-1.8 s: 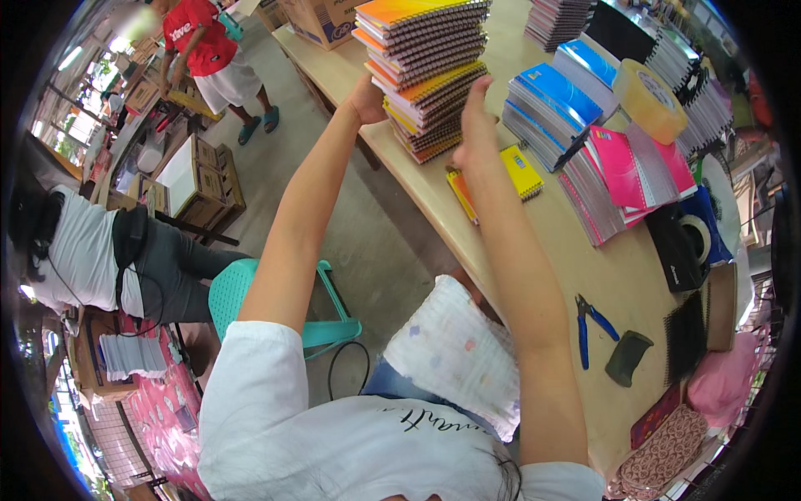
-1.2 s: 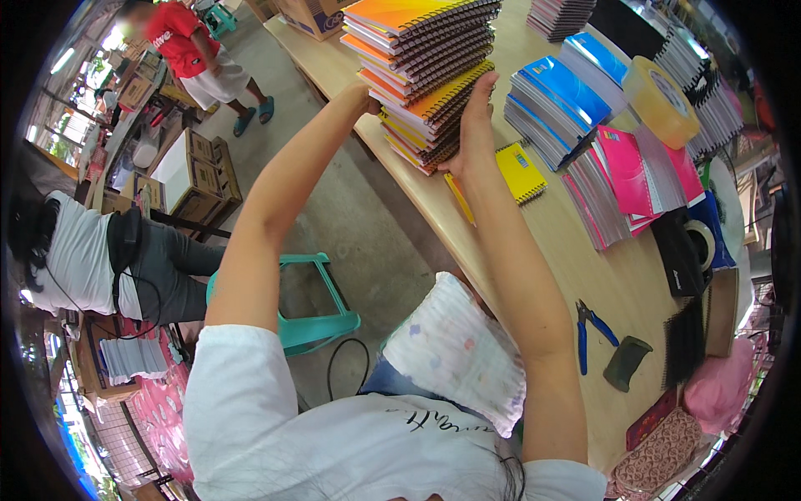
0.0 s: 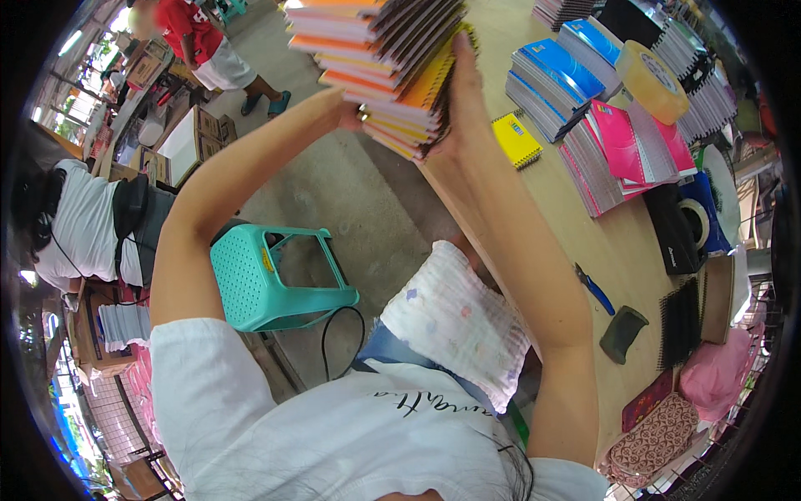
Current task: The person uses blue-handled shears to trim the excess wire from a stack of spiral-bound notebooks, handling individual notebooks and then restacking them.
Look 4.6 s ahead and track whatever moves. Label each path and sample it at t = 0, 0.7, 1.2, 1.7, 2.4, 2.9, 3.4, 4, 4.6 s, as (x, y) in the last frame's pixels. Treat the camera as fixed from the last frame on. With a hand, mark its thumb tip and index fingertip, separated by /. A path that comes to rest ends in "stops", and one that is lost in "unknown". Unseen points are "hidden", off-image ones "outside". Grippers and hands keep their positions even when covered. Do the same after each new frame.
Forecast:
tall stack of yellow-orange spiral notebooks: (390, 69) (504, 96) (506, 91) (513, 100) (528, 113) (531, 136) stops
small bunch of yellow-orange spiral notebooks: hidden hidden (514, 20) (522, 25) (548, 37) (552, 41) (552, 41) (548, 33) (544, 32)
left hand: (385, 73)/(407, 87) (462, 82)/(477, 95) (430, 92)/(455, 96) (441, 91)/(472, 101) outside/(506, 16) outside (407, 6)/(426, 45) outside/(465, 33) outside/(472, 2)
right hand: (463, 45)/(429, 59) (569, 101)/(535, 90) (583, 142)/(568, 139) (561, 149)/(541, 143) (542, 94)/(623, 93) (651, 94)/(634, 81) (619, 36)/(598, 50) (594, 27)/(581, 42) (590, 34)/(589, 56)

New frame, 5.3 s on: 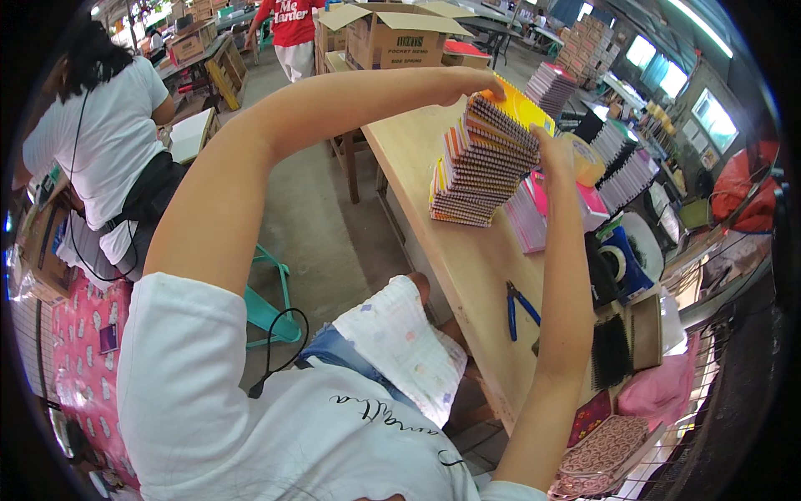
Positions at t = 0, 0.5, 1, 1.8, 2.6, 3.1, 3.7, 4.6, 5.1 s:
small bunch of yellow-orange spiral notebooks: (513, 110) (563, 110) (464, 279) (477, 264) stops
single yellow spiral notebook: hidden (496, 127) (496, 127) (507, 219) (468, 311) (450, 331) (439, 314) (432, 322) (440, 317)
blue-handled shears: (517, 304) (517, 304) (517, 304) (517, 304) (517, 304) (517, 304) (541, 292) (510, 286) (493, 303)
left hand: (504, 94)/(490, 89) (563, 98)/(556, 93) (443, 115)/(478, 100) (500, 187)/(507, 176) (477, 291)/(478, 282) (467, 299)/(477, 294) (455, 284)/(454, 278) (455, 285)/(451, 282) (461, 284)/(461, 278)
right hand: (527, 123)/(529, 134) (588, 131)/(585, 126) (482, 274)/(491, 264) (513, 218)/(533, 206) (482, 299)/(492, 296) (474, 308)/(475, 303) (525, 314)/(542, 292) (496, 301)/(497, 284) (484, 320)/(484, 307)

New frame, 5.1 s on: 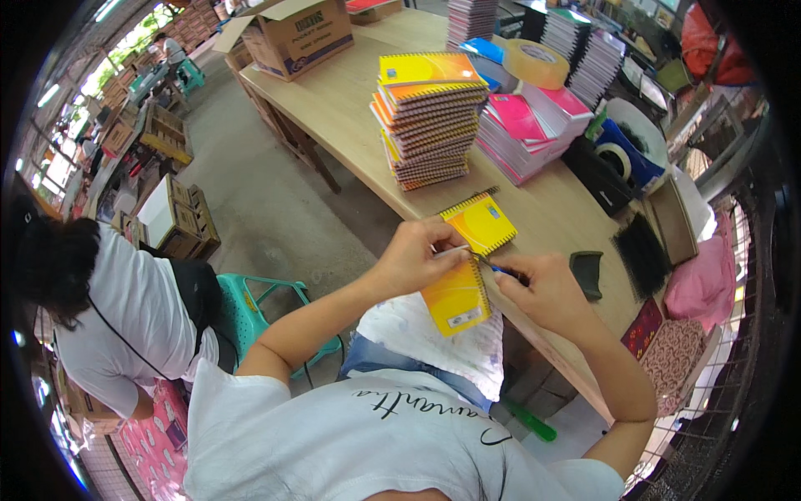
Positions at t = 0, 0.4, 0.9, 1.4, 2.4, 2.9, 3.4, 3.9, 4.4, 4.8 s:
small bunch of yellow-orange spiral notebooks: (478, 225) (478, 225) (478, 225) (478, 225) (478, 225) (467, 232) (456, 242) (417, 45) stops
single yellow spiral notebook: (454, 296) (437, 75) (437, 72) (439, 76) (438, 72) (433, 73) (433, 73) hidden hidden hidden
blue-handled shears: (501, 269) (549, 271) (555, 276) stops
left hand: (462, 255)/(461, 248) (391, 55)/(406, 44) (383, 65)/(392, 45) (401, 65)/(407, 57) (389, 59)/(393, 48) (400, 229)/(420, 241) (438, 244)/(429, 223) (426, 32)/(413, 35) (405, 4)/(435, 24) (383, 45)/(416, 66)
right hand: (499, 288)/(495, 272) (551, 281)/(557, 257) (543, 226)/(554, 198) (488, 56)/(475, 54) (498, 54)/(486, 56) (500, 197)/(509, 208) (473, 230)/(478, 210) (456, 32)/(473, 45) (505, 25)/(528, 45) (504, 119)/(525, 135)

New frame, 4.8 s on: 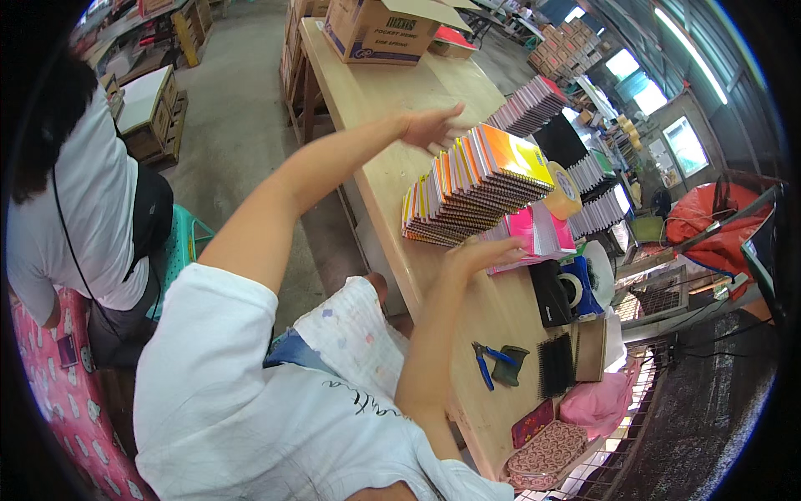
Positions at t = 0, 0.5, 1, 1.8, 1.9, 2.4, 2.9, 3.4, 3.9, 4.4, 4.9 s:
tall stack of yellow-orange spiral notebooks: (473, 188) (479, 200) (472, 206) (456, 193) (462, 193) (480, 204) (451, 250) stops
small bunch of yellow-orange spiral notebooks: (514, 158) (520, 174) (514, 170) (485, 152) (490, 150) (503, 153) hidden hidden hidden hidden hidden
blue-handled shears: (487, 359) (487, 359) (487, 359) (487, 359) (487, 359) (487, 359) (477, 359) (469, 361) (456, 322) (422, 270) (417, 264)
left hand: (462, 106)/(467, 134) (425, 204)/(426, 216) (387, 197)/(379, 188) (398, 179)/(409, 199) (396, 147)/(408, 144) (436, 124)/(459, 136) (393, 252)/(393, 219) (408, 333)/(417, 317) (403, 248)/(399, 225) (402, 247)/(401, 229) (403, 248)/(402, 232)
right hand: (518, 230)/(518, 241) (498, 232)/(472, 212) (510, 240)/(485, 224) (497, 236)/(477, 228) (521, 247)/(503, 234) (542, 221)/(526, 224) (477, 351)/(488, 334) (474, 360)/(491, 341) (449, 330)/(465, 323) (410, 269)/(433, 266) (407, 268)/(431, 265)

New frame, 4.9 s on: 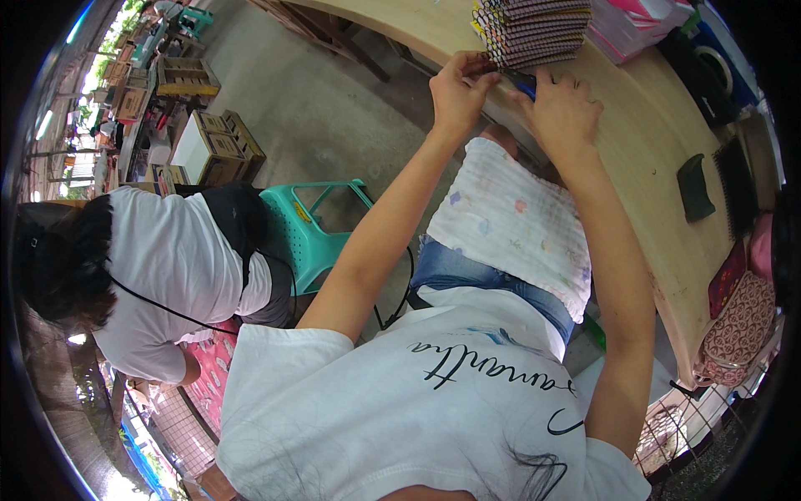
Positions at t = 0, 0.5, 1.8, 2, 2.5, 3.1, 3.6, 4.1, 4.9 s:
blue-handled shears: (521, 83) (521, 83) (527, 75) (527, 77) (528, 76) (524, 71) (525, 72) (531, 63) (537, 59)
left hand: (498, 75)/(484, 57) (499, 72)/(485, 59) (491, 64)/(482, 49) (491, 62)/(482, 49) (487, 60)/(481, 49) (488, 60)/(483, 47) (489, 57)/(480, 45) (493, 49)/(485, 39) (489, 44)/(479, 30)
right hand: (518, 97)/(545, 80) (513, 97)/(541, 90) (516, 85)/(551, 78) (513, 87)/(549, 78) (510, 85)/(541, 87) (507, 80)/(539, 78) (506, 83)/(539, 79) (515, 74)/(548, 71) (519, 68)/(556, 63)

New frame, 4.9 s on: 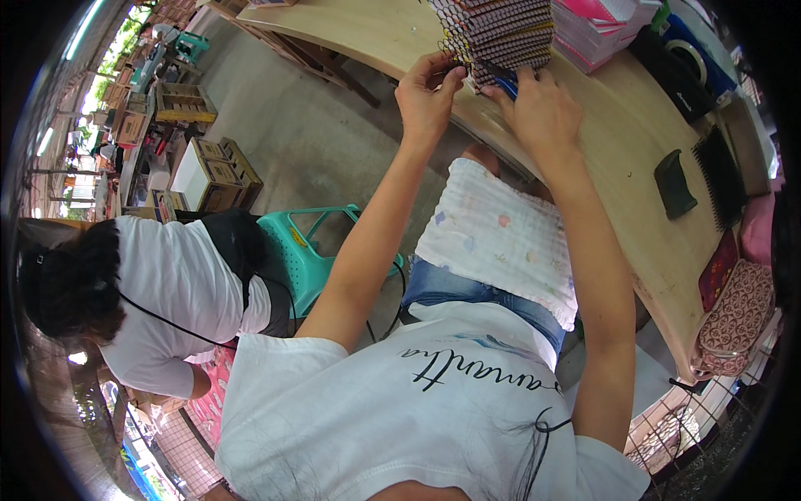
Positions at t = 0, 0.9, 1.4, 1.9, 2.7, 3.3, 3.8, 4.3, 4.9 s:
blue-handled shears: (502, 79) (507, 73) (510, 65) (504, 64) (504, 57) (509, 58) (516, 52) (516, 45) (519, 33)
left hand: (461, 68)/(451, 56) (461, 60)/(456, 53) (460, 55)/(455, 49) (453, 47)/(447, 38) (456, 46)/(449, 36) (455, 44)/(448, 34) (458, 37)/(451, 28) (456, 32)/(449, 24) (450, 19)/(443, 13)
right hand: (489, 89)/(525, 80) (494, 81)/(527, 76) (495, 75)/(529, 74) (490, 76)/(524, 71) (492, 70)/(528, 57) (499, 64)/(531, 56) (497, 58)/(538, 52) (498, 53)/(538, 49) (504, 42)/(541, 35)

